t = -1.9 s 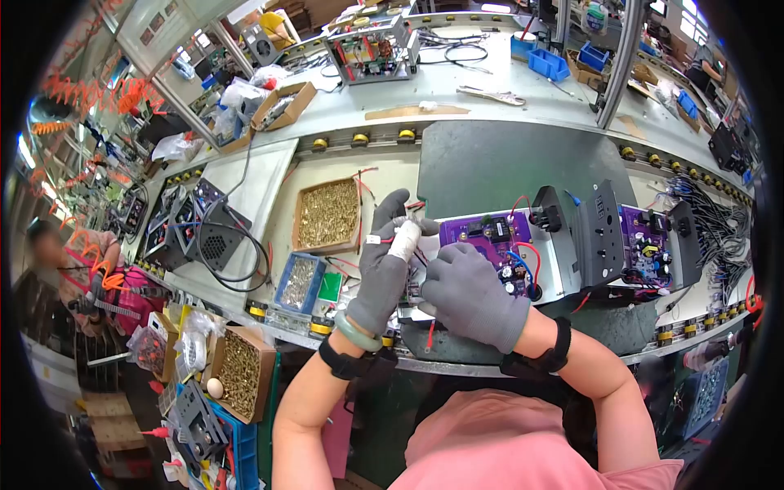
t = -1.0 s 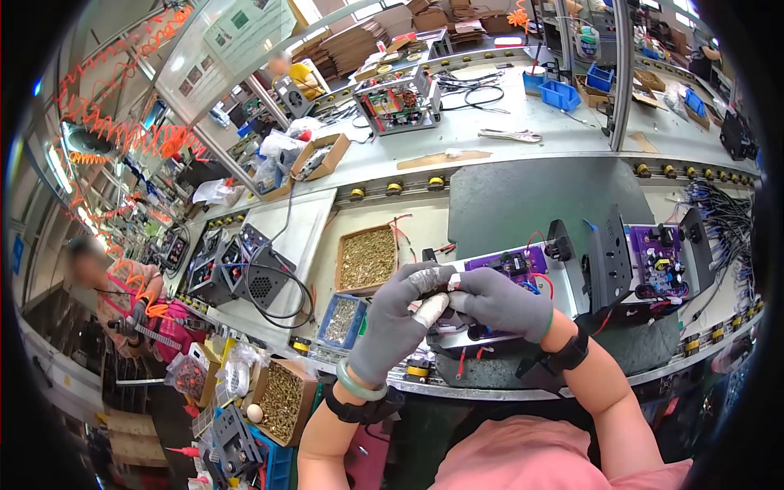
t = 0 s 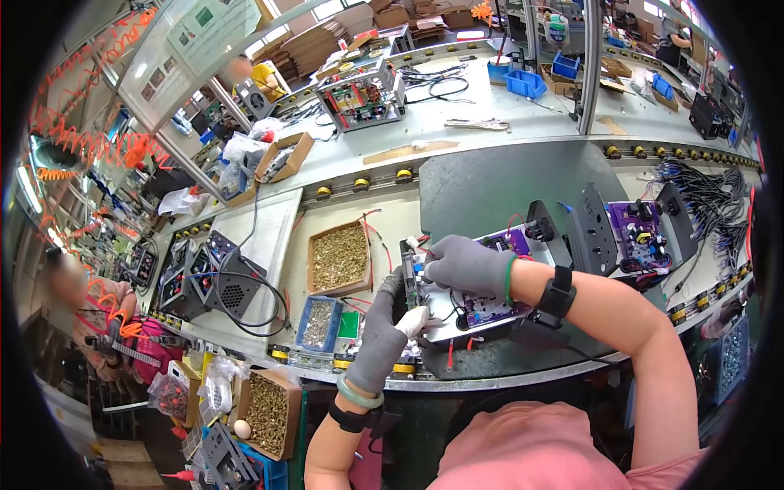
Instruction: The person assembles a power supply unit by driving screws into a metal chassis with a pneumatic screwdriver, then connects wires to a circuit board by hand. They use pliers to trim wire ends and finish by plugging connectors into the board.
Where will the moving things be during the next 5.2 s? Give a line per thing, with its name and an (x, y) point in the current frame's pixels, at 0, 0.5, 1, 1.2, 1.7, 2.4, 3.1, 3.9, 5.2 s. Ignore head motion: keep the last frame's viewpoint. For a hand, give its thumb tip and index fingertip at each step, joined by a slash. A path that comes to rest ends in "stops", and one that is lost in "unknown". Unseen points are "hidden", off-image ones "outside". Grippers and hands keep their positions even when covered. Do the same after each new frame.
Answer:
thin cable with white connectors: (431, 282) (427, 282) (425, 274) (422, 272) (432, 256) (432, 284) (434, 288) (445, 290) (445, 290)
left hand: (428, 311)/(408, 266) (424, 305)/(405, 266) (418, 295)/(413, 275) (418, 298)/(405, 271) (424, 252)/(420, 240) (424, 311)/(414, 277) (427, 309)/(418, 283) (379, 340)/(375, 329) (395, 315)/(409, 295)
right hand: (428, 272)/(437, 278) (419, 279)/(428, 289) (424, 268)/(426, 272) (423, 268)/(438, 271) (435, 255)/(433, 253) (443, 281)/(441, 278) (439, 275)/(438, 273) (502, 309)/(492, 296) (455, 320)/(436, 296)

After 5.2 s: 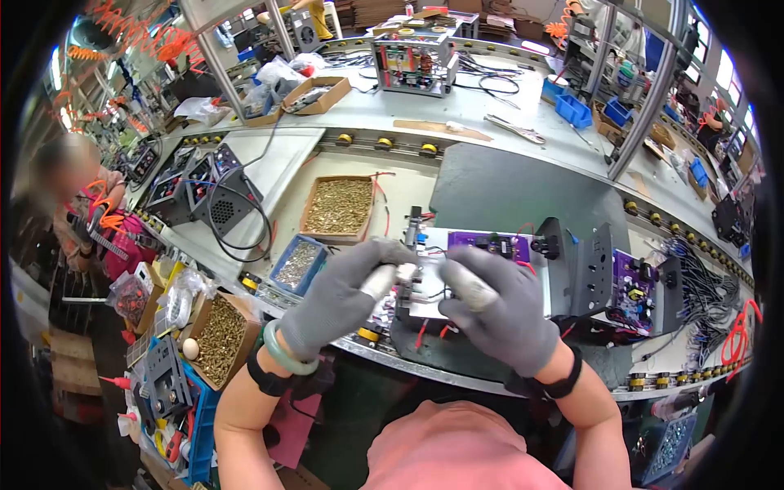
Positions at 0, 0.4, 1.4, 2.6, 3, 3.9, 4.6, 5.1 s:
thin cable with white connectors: (408, 271) (471, 217) (470, 258) hidden hidden hidden (432, 229) (432, 232)
left hand: (390, 276)/(411, 260) (465, 218)/(470, 199) (472, 260)/(463, 255) (462, 265)/(449, 242) (476, 242)/(474, 235) (431, 260)/(428, 226) (425, 259)/(409, 249) (422, 262)/(414, 244)
right hand: (449, 300)/(442, 269) (535, 249)/(536, 233) (535, 274)/(535, 270) (539, 278)/(539, 270) (529, 276)/(526, 264) (455, 246)/(451, 234) (441, 230)/(447, 234) (443, 233)/(446, 236)

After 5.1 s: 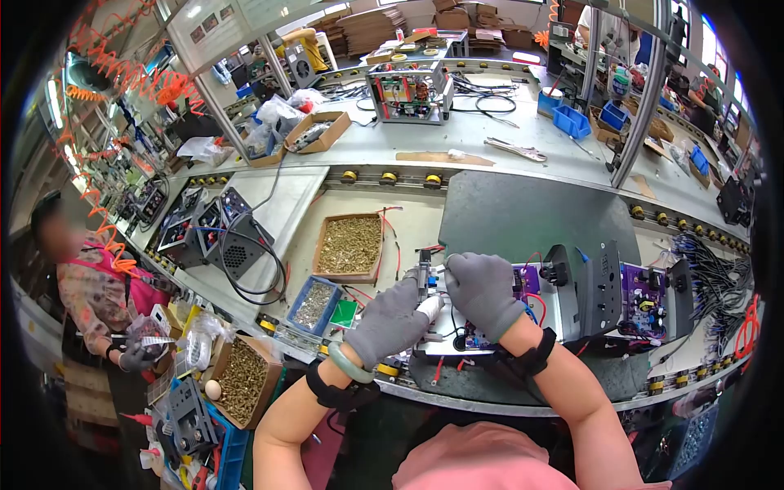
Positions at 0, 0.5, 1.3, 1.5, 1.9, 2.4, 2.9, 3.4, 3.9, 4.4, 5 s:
thin cable with white connectors: (442, 273) (441, 274) (444, 289) hidden hidden hidden hidden hidden hidden hidden hidden
short red wire with black tip: hidden hidden hidden hidden hidden hidden hidden (379, 281) (427, 269) (547, 257) (513, 299)
short red wire with black tip: hidden hidden hidden hidden hidden hidden hidden hidden (459, 318) (509, 301) (555, 283)
left hand: (435, 303)/(425, 285) (434, 301)/(416, 287) (375, 313)/(375, 302) (384, 297)/(385, 292) (380, 307)/(382, 298) (402, 295)/(402, 288) (399, 322)/(400, 314) (376, 301)/(374, 299) (444, 303)/(452, 309) (516, 313)/(514, 301) (505, 315)/(493, 312)
right hand: (453, 272)/(456, 275) (450, 272)/(453, 273) (541, 295)/(533, 277) (536, 306)/(528, 294) (533, 306)/(524, 294) (533, 305)/(525, 296) (534, 312)/(525, 300) (534, 309)/(529, 288) (460, 332)/(457, 334) (525, 259)/(485, 257) (523, 300)/(522, 284)

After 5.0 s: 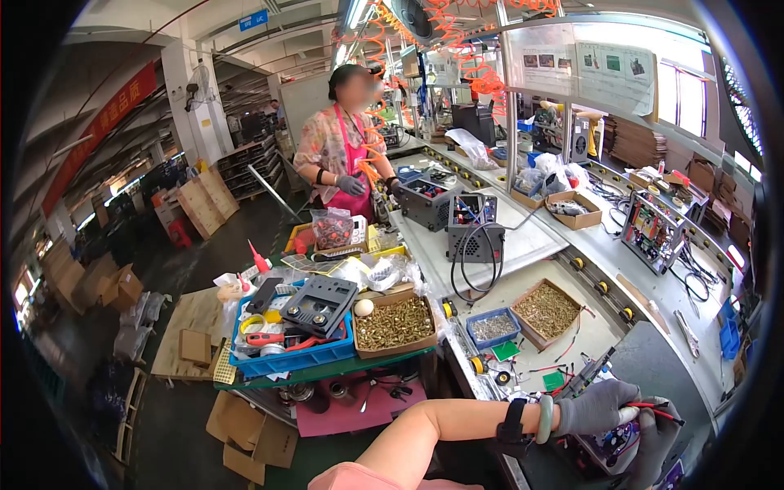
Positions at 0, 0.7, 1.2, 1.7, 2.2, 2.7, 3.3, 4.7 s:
short red wire with black tip: (643, 405) (657, 357) (644, 372) (631, 397) (631, 397) (632, 397) (632, 397) (630, 404)
short red wire with black tip: (664, 414) (652, 409) (650, 419) (647, 420) (642, 424) (641, 422) hidden (667, 402)
left hand: (634, 411)/(626, 408) (649, 374)/(634, 390) (633, 393)/(636, 394) (620, 414)/(621, 412) (620, 414)/(623, 410) (619, 415)/(622, 410) (620, 413)/(622, 408) (627, 412)/(628, 409)
right hand: (645, 412)/(649, 403) (636, 422)/(640, 420) (639, 425)/(641, 424) (635, 426)/(640, 424) (634, 425)/(639, 424) (629, 430)/(637, 426) (631, 435)/(634, 428) (652, 416)/(655, 417)

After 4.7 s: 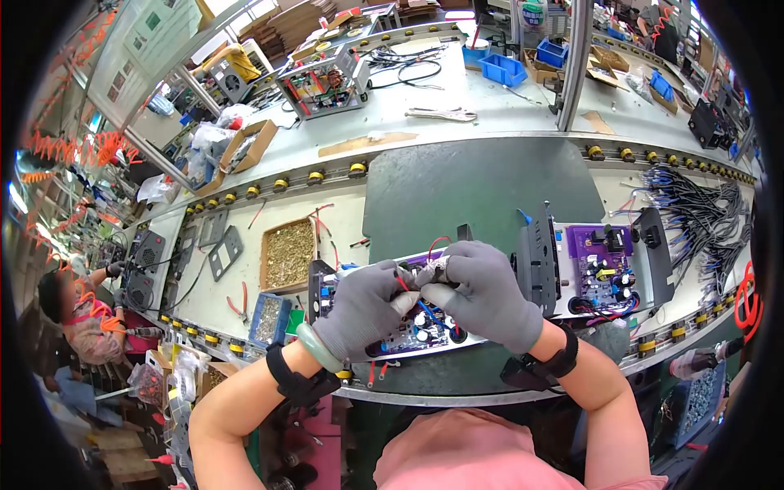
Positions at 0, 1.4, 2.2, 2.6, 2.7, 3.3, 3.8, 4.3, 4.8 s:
short red wire with black tip: (402, 282) (403, 263) (404, 261) (410, 266) (407, 266) (390, 266) (408, 282) (434, 275) (437, 269)
short red wire with black tip: (435, 251) (423, 301) (429, 299) (429, 286) (429, 283) (430, 261) hidden hidden hidden
left hand: (409, 291)/(408, 286) (410, 295)/(406, 290) (409, 289)/(408, 284) (413, 291)/(411, 286) (410, 287)/(409, 285) (412, 289)/(410, 286) (420, 293)/(425, 284) (416, 301)/(430, 284) (415, 302)/(416, 293)
right hand: (429, 288)/(435, 283) (435, 285)/(426, 275) (445, 284)/(443, 282) (446, 279)/(440, 278) (437, 288)/(432, 282) (441, 283)/(436, 272) (441, 285)/(438, 269) (463, 264)/(453, 259) (454, 278)/(443, 272)

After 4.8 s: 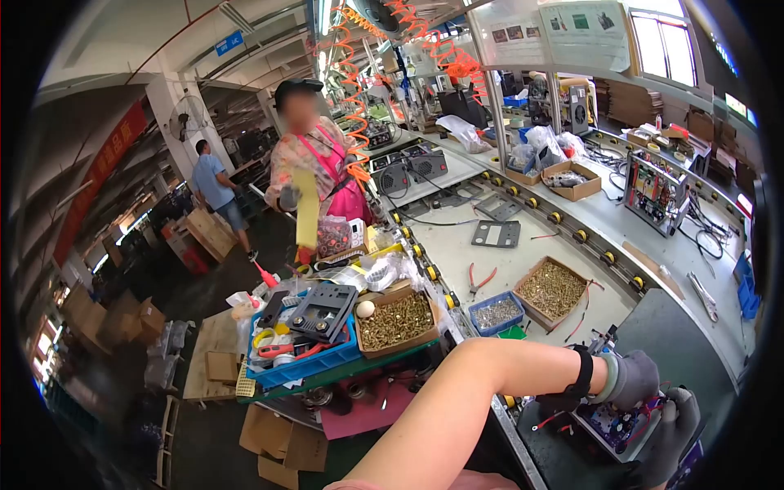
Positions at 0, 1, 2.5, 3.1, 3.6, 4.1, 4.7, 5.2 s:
metal chassis with purple circuit board: (616, 416) (615, 401) (625, 401) (630, 400) (633, 400) (635, 408) (658, 399) (658, 399)
left hand: (627, 405)/(630, 401) (651, 402)/(652, 397) (674, 400)/(675, 396) (659, 399)/(649, 397) (658, 397)/(649, 395) (663, 397)/(664, 391) (648, 473)/(683, 441) (632, 449)/(662, 415)
right hand: (672, 407)/(671, 399) (667, 418)/(684, 393) (665, 420)/(681, 402) (663, 421)/(680, 404) (665, 421)/(680, 402) (659, 419)/(673, 403) unknown

